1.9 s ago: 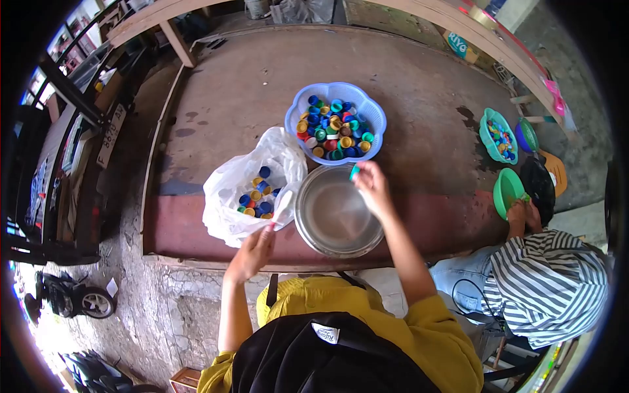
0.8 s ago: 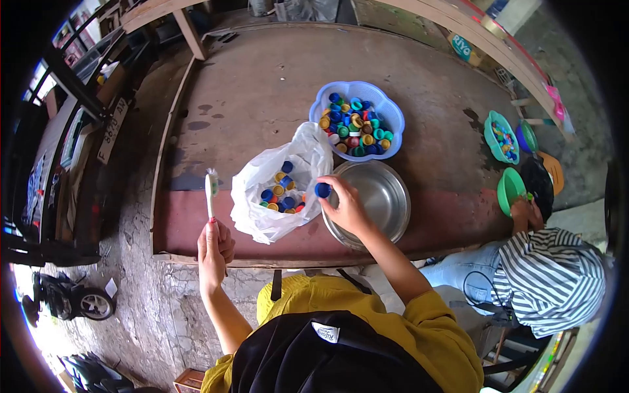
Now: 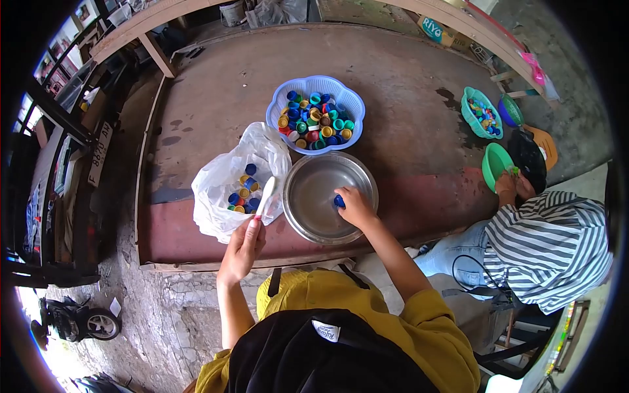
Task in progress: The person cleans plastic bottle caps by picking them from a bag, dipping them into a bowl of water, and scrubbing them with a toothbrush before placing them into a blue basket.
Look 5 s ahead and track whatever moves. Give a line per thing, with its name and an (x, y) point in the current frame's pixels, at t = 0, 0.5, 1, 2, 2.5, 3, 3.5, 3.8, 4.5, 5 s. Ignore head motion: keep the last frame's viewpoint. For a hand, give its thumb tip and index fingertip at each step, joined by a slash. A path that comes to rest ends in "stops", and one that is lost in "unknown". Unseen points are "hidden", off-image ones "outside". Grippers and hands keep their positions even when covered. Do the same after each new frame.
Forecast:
white and pink toothbrush: (262, 204) (287, 191) (273, 176) (284, 177) (319, 200) (318, 205) (323, 205) (326, 207) (323, 203) (333, 208)
blue bottle cap: (339, 201) (356, 179) (340, 198) (345, 192) (348, 193) (349, 201) (348, 203) (349, 202) stops
left hand: (255, 219)/(259, 239) (278, 206)/(283, 224) (265, 191)/(271, 211) (277, 190)/(282, 206) (317, 210)/(317, 211) (314, 217)/(312, 217) (320, 216)/(317, 218) (320, 216)/(316, 218) (319, 215)/(314, 217) (326, 217)/(323, 220)
right hand: (340, 206)/(337, 192) (359, 186)/(350, 166) (348, 200)/(336, 190) (347, 196)/(340, 177) (345, 204)/(363, 167) (345, 210)/(363, 176) (345, 212)/(361, 178) (347, 210)/(365, 177) (346, 210)/(369, 176) (350, 206)/(353, 194)

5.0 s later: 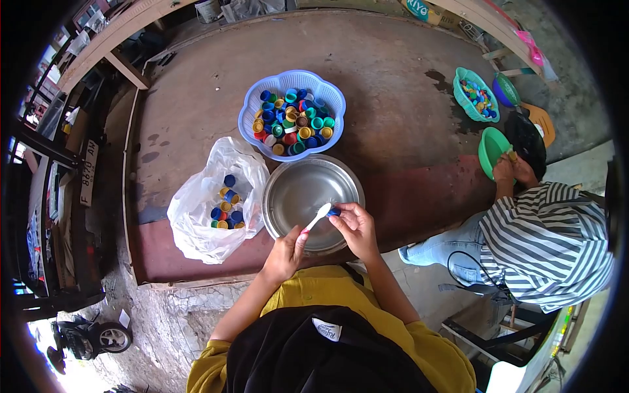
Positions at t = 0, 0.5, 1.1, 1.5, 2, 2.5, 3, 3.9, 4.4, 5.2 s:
right hand: (331, 219)/(334, 206) (335, 216)/(332, 203) (338, 216)/(337, 202) (336, 210)/(341, 206) (333, 208)/(338, 197) (329, 210)/(336, 197) (332, 207)/(337, 192) (333, 206)/(337, 195) (333, 212)/(336, 209) (329, 212)/(335, 204)

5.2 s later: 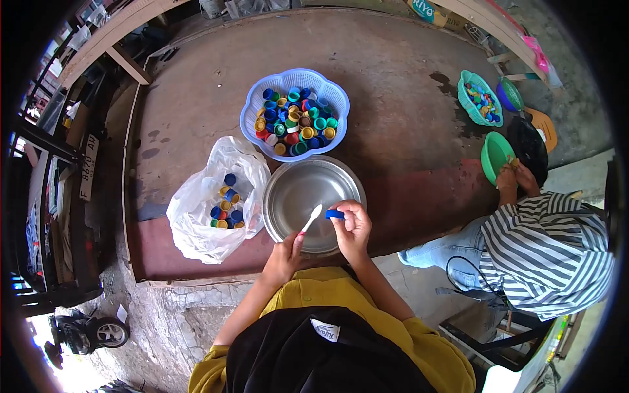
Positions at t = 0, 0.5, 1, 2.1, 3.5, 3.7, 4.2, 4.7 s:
blue bottle cap: (335, 214) (338, 209) (333, 208) (336, 209) (343, 200) (338, 203) (345, 195) (341, 201)
right hand: (331, 215)/(337, 208) (335, 209)/(344, 201) (332, 211)/(334, 201) (333, 207)/(337, 203) (340, 200)/(345, 188) (339, 201)/(339, 189) (347, 192)/(340, 189) (341, 198)/(339, 189)

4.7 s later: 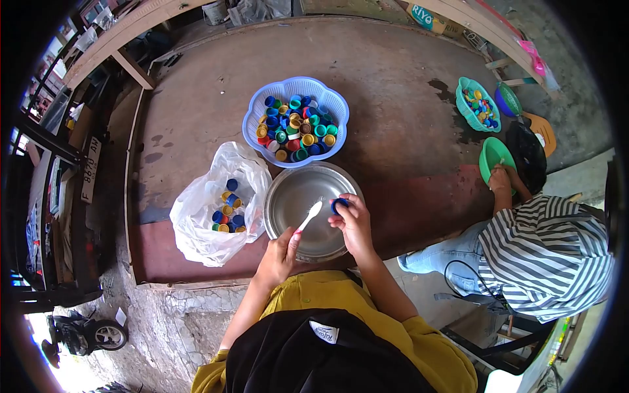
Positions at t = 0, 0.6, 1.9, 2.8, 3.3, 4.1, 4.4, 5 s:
white and pink toothbrush: (306, 222) (310, 222) (317, 234) (313, 227) (298, 220) (311, 222) (314, 229) (312, 232)
blue bottle cap: (340, 206) (335, 207) (337, 220) (343, 217) (347, 221) (337, 215) (336, 217) (336, 225)
right hand: (340, 203)/(339, 194) (339, 213)/(335, 198) (344, 210)/(334, 209) (345, 211)/(336, 214) (347, 203)/(345, 221) (345, 207)/(337, 209) (346, 213)/(334, 215) (343, 211)/(336, 229)

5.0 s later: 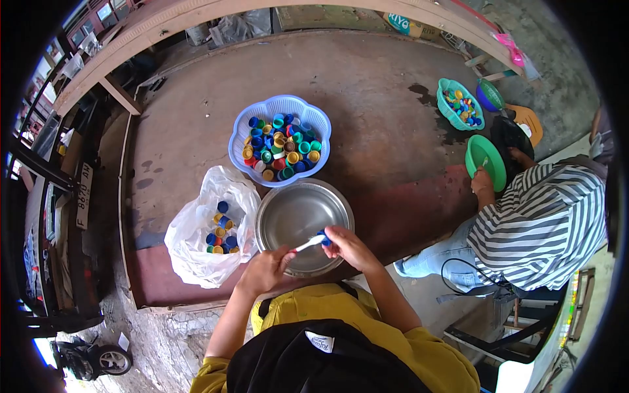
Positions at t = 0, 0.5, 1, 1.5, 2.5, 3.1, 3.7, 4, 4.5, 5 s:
white and pink toothbrush: (303, 247) (305, 239) (304, 236) (307, 242) (310, 246) (302, 247) (192, 274) (141, 296) (133, 290) (232, 256)
blue bottle cap: (325, 238) (334, 232) (327, 228) (336, 229) (336, 226) hidden hidden hidden hidden hidden
blue bottle cap: (231, 242) (231, 242) (231, 242) (231, 242) (231, 242) (231, 242) (231, 242) (226, 245) (216, 251) (308, 237)
left hand: (293, 255)/(289, 254) (296, 251)/(291, 253) (295, 246)/(288, 246) (297, 249)/(292, 246) (296, 250)/(291, 249) (291, 256)/(289, 255) (201, 282)/(205, 288) (154, 298)/(158, 307) (144, 293)/(150, 300) (233, 272)/(234, 281)
right hand: (331, 224)/(326, 242) (343, 217)/(335, 222) (336, 222)/(327, 219) (339, 218)/(335, 230) (341, 219)/(335, 228) (321, 219)/(325, 218) (305, 225)/(297, 212) (227, 244)/(220, 240) (221, 258)/(212, 242) (304, 245)/(307, 228)

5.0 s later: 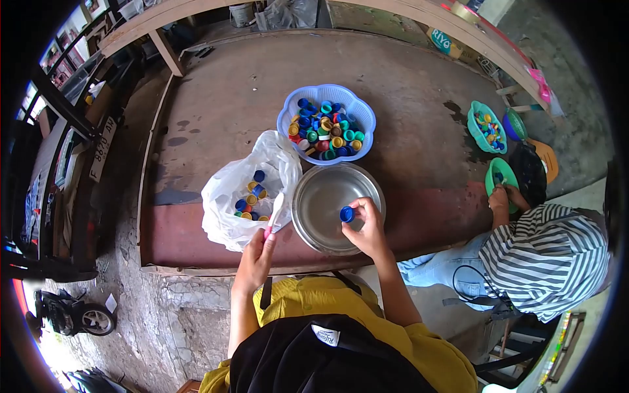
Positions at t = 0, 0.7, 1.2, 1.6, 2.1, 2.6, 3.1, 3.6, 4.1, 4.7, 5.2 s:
white and pink toothbrush: (272, 219) (294, 221) (293, 209) (287, 200) (290, 197) (293, 198) (345, 222) (330, 211) (331, 221) (336, 233) (334, 227)
blue bottle cap: (347, 214) (341, 209) (366, 186) (343, 208) (352, 202) (348, 206) (355, 206) (358, 209) (360, 212) (357, 218) (358, 219)
left hand: (271, 235)/(268, 245) (295, 238)/(292, 245) (288, 221)/(294, 234) (284, 211)/(289, 227) (288, 210)/(292, 223) (291, 210)/(293, 222) (335, 229)/(333, 232) (328, 224)/(325, 229) (326, 231)/(323, 235) (327, 237)/(323, 242) (327, 232)/(322, 237)
right hand: (342, 222)/(349, 205) (344, 214)/(340, 203) (370, 195)/(365, 180) (352, 207)/(344, 196) (359, 204)/(356, 192) (354, 206)/(348, 189) (352, 217)/(361, 179) (356, 219)/(370, 183) (357, 222)/(376, 185) (355, 228)/(371, 190) (356, 228)/(373, 190)

